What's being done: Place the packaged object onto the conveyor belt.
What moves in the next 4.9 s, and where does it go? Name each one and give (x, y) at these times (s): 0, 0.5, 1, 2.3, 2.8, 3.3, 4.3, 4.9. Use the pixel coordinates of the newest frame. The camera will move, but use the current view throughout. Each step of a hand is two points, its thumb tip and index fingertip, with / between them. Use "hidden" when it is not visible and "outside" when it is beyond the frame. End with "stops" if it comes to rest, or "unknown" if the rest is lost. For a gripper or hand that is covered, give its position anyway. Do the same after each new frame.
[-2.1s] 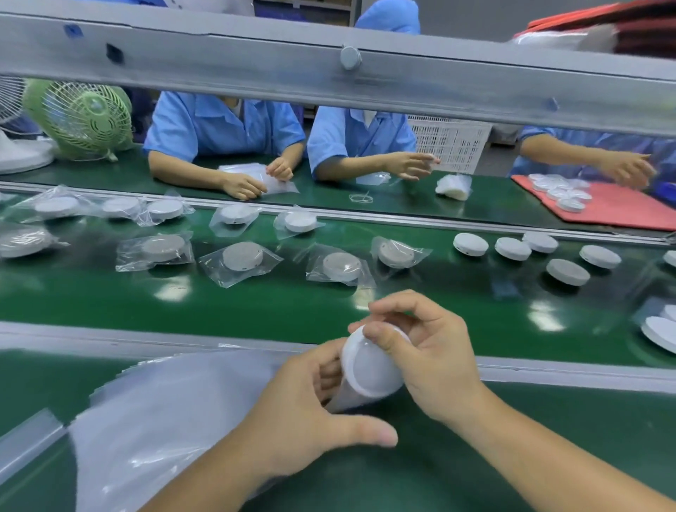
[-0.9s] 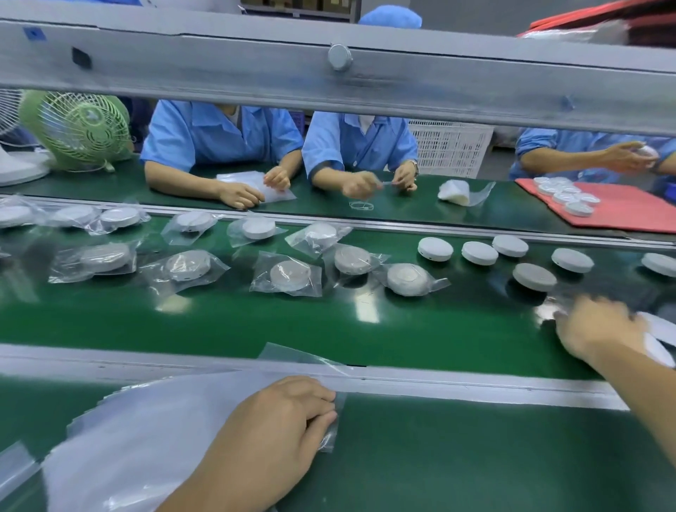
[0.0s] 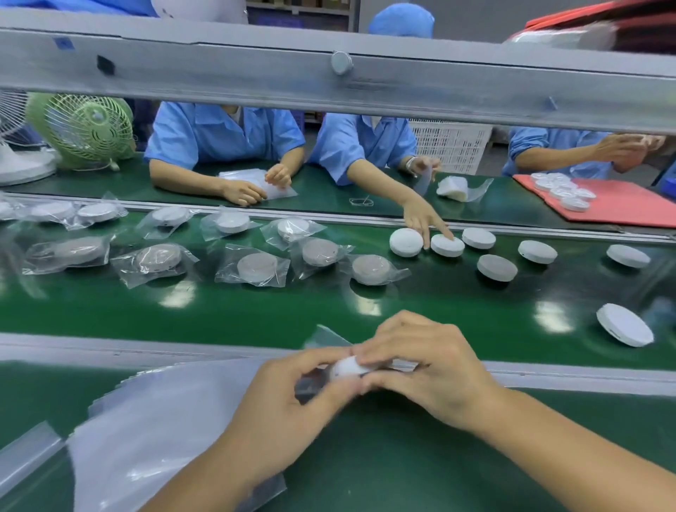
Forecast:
white round disc: (349, 368) (400, 293) (352, 258) stops
white round disc: (496, 268) (496, 268) (462, 259) (342, 383) (410, 258) (340, 253) stops
white round disc: (624, 324) (624, 324) (624, 324) (624, 324) (624, 324) (431, 321) (410, 248) (389, 254)
white round disc: hidden (573, 317) (573, 317) (573, 317) (573, 317) (573, 317) (573, 317) (484, 313)
clear plastic bag: (325, 357) (396, 293) (413, 270) hidden hidden hidden hidden hidden
clear plastic bag: hidden hidden (315, 399) (354, 400) (410, 265) (392, 264) hidden hidden
clear plastic bag: hidden hidden hidden hidden (312, 425) (322, 384) (413, 252) (404, 256)
left hand: (363, 388)/(363, 352) (334, 377)/(317, 368) (332, 413)/(338, 398) (369, 395)/(361, 354) (331, 398)/(330, 385) (325, 378)/(334, 386) (317, 405)/(313, 382) (330, 390)/(332, 397)
right hand: (358, 377)/(357, 357) (409, 286)/(403, 279) (469, 280)/(466, 277) (372, 390)/(365, 370) (405, 283)/(401, 279) (438, 334)/(424, 310) (423, 262)/(412, 256) (483, 328)/(480, 300)

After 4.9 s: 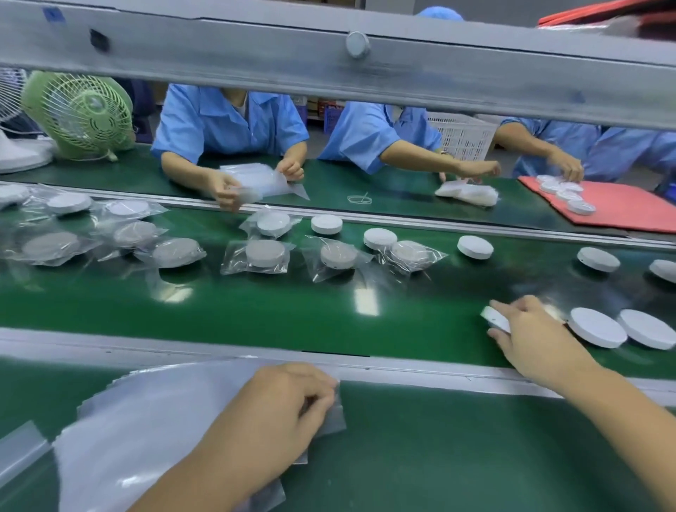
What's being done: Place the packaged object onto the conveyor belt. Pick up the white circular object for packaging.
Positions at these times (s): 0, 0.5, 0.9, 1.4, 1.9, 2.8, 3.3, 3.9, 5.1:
white round disc: (499, 319) (349, 375) (393, 316) (402, 254) stops
white round disc: (597, 327) (597, 327) (597, 327) (597, 327) (383, 372) (401, 273) (395, 244) stops
white round disc: (646, 328) (646, 328) (646, 328) (646, 328) (646, 328) (646, 328) (497, 312) (325, 377) (333, 249)
white round disc: hidden hidden (651, 328) (651, 328) (651, 328) (651, 328) (651, 328) (651, 328) (481, 321)
clear plastic bag: (325, 410) (344, 377) (390, 314) (412, 258) hidden hidden hidden hidden hidden
clear plastic bag: hidden hidden hidden (333, 412) (334, 381) (399, 279) (411, 249) hidden hidden
clear plastic bag: hidden hidden hidden hidden hidden (313, 427) (331, 410) (333, 380) (392, 258)
left hand: (333, 395)/(335, 403) (370, 399)/(354, 338) (337, 393)/(320, 357) (349, 448)/(349, 433) (337, 375)/(347, 376) (337, 414)/(335, 400) (334, 397)/(336, 399) (358, 397)/(349, 343) (323, 383)/(319, 381)
right hand: (490, 332)/(487, 303) (355, 387)/(360, 333) (398, 290)/(395, 285) (453, 291)/(474, 273) (389, 389)/(383, 372) (416, 283)/(407, 286) (486, 323)/(503, 298) (359, 375)/(358, 351) (493, 340)/(482, 317)

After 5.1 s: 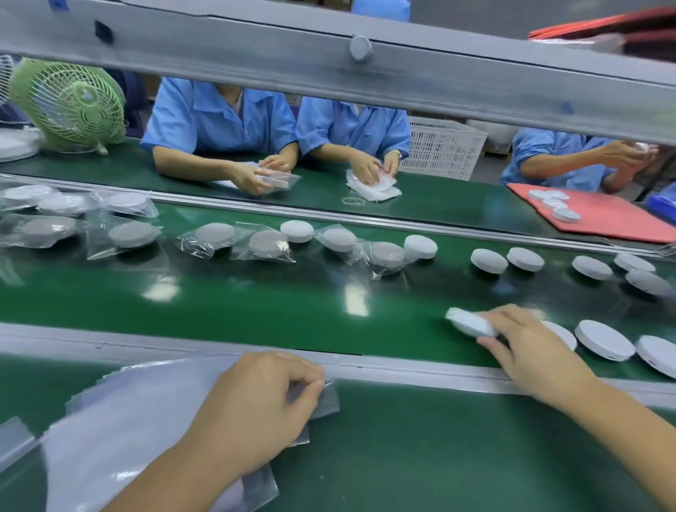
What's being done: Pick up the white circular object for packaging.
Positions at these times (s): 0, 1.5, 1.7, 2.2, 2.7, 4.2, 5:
white round disc: (470, 322) (386, 269) stops
white round disc: (558, 336) (448, 340) (358, 369) (360, 350) (379, 251) (295, 244) (295, 244)
white round disc: (604, 340) (604, 340) (604, 340) (604, 340) hidden (389, 254) (354, 251)
white round disc: (659, 356) (659, 356) (659, 356) (659, 356) (659, 356) (659, 356) (360, 341)
clear plastic bag: hidden (317, 381) (326, 380) (358, 346) (383, 250) hidden hidden
left hand: (317, 379)/(312, 378) (325, 372)/(330, 373) (345, 373)/(353, 352) (325, 359)/(321, 333) (328, 393)/(326, 385) (324, 416)/(314, 422) (313, 343)/(326, 346)
right hand: (481, 340)/(471, 317) (452, 354)/(435, 329) (371, 383)/(353, 360) (375, 319)/(374, 313) (390, 271)/(386, 265) (378, 280)/(377, 276) (357, 366)/(369, 334)

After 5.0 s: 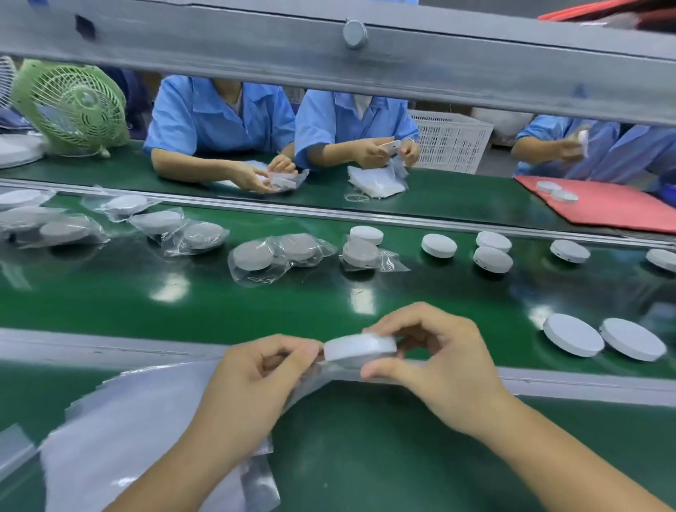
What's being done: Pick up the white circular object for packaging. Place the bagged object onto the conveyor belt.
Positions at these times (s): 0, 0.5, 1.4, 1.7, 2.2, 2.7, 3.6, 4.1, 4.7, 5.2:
white round disc: (359, 348) (383, 360) (397, 362) (360, 413) (334, 399) (363, 261) (314, 259) stops
white round disc: (574, 335) (574, 335) (574, 335) (574, 335) (574, 335) (494, 357) (339, 401) (390, 260) (351, 264) (351, 264)
white round disc: (633, 339) (633, 339) (633, 339) (633, 339) (633, 339) (633, 339) (633, 339) (633, 339) (346, 378) (343, 351)
clear plastic bag: hidden (325, 421) (345, 435) (324, 403) (332, 385) (358, 265) (323, 263) hidden hidden hidden
clear plastic bag: hidden hidden hidden hidden hidden hidden hidden (289, 413) (312, 383) (343, 344)
left hand: (315, 347)/(327, 349) (350, 414)/(350, 409) (354, 425)/(356, 418) (314, 370)/(320, 379) (331, 356)/(321, 327) (303, 405)/(293, 396) (365, 401)/(347, 347) (310, 394)/(303, 387) (313, 374)/(322, 376) (328, 368)/(317, 332)
right hand: (360, 370)/(372, 337) (388, 364)/(390, 342) (404, 362)/(406, 364) (378, 401)/(371, 414) (325, 408)/(317, 364) (354, 280)/(362, 268) (350, 386)/(347, 366) (376, 280)/(376, 275) (383, 383)/(355, 363) (359, 325)/(360, 317)

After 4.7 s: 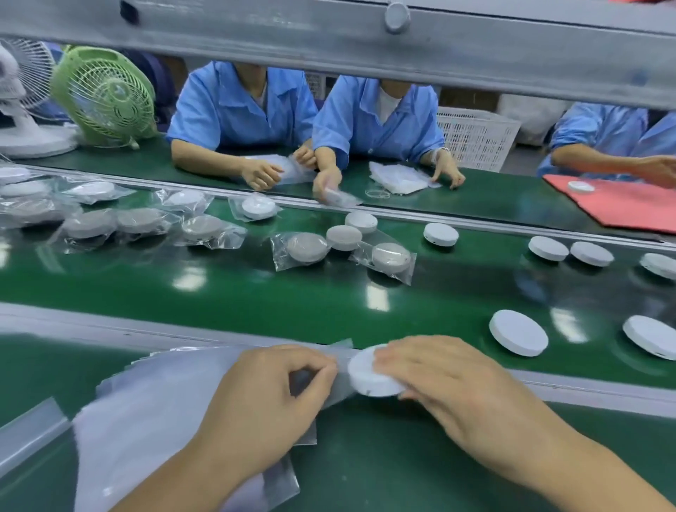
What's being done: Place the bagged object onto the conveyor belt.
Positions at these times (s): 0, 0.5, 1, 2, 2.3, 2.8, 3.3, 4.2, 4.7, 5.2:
white round disc: (375, 371) (369, 343) (382, 237) stops
white round disc: (519, 333) (519, 333) (519, 333) (340, 370) (369, 349) (405, 256) stops
white round disc: (653, 337) (653, 337) (653, 337) (653, 337) (653, 337) (653, 337) (405, 359) (383, 271) (387, 251) (387, 251)
white round disc: hidden hidden hidden hidden hidden (637, 340) (637, 340) (637, 340) (637, 340) (363, 378)
clear plastic bag: (334, 375) (366, 337) (423, 248) hidden hidden hidden hidden hidden hidden hidden
clear plastic bag: hidden hidden (323, 390) (339, 376) (369, 343) (412, 256) hidden hidden hidden hidden
clear plastic bag: hidden hidden hidden hidden hidden (323, 396) (334, 376) (383, 273) (412, 254) hidden
clear plastic bag: hidden hidden hidden hidden hidden hidden hidden hidden (314, 369) (334, 380)
left hand: (334, 367)/(343, 368) (352, 360)/(341, 323) (325, 437)/(314, 434) (336, 357)/(336, 332) (356, 382)/(344, 321) (334, 397)/(322, 387) (330, 381)/(329, 386) (305, 378)/(286, 367) (337, 399)/(328, 399) (336, 367)/(345, 375)
right hand: (406, 379)/(377, 357) (382, 319)/(384, 312) (412, 309)/(430, 297) (345, 399)/(348, 337) (375, 298)/(380, 293) (419, 275)/(427, 250) (421, 357)/(404, 345) (395, 281)/(390, 272) (523, 326)/(545, 305) (386, 371)/(375, 349)

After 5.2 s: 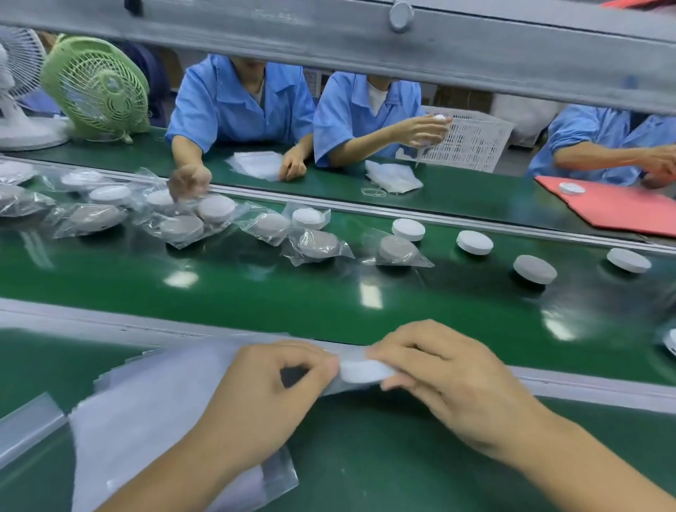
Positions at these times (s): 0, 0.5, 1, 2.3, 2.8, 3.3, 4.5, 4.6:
white round disc: (364, 371) (351, 396) (425, 252) (372, 245) stops
white round disc: hidden (646, 337) (646, 337) (381, 339) (353, 375) (380, 248) (328, 240) (328, 240)
white round disc: hidden hidden hidden hidden (637, 329) (637, 329) (349, 339) (332, 360)
clear plastic bag: (333, 375) (353, 398) (420, 255) (378, 251) hidden hidden hidden hidden
clear plastic bag: hidden hidden hidden (317, 365) (352, 382) (378, 251) (329, 246) (329, 246)
clear plastic bag: hidden hidden hidden hidden hidden hidden (304, 342) (322, 360)
left hand: (335, 362)/(343, 370) (360, 353)/(338, 319) (337, 385)/(324, 370) (328, 364)/(338, 363) (368, 380)/(365, 351) (313, 405)/(313, 388) (306, 345)/(316, 345) (319, 340)/(325, 338)
right hand: (384, 366)/(373, 345) (375, 357)/(347, 344) (418, 274)/(407, 274) (390, 360)/(391, 344) (364, 391)/(359, 370) (396, 257)/(382, 251) (374, 344)/(357, 330) (360, 360)/(347, 348)

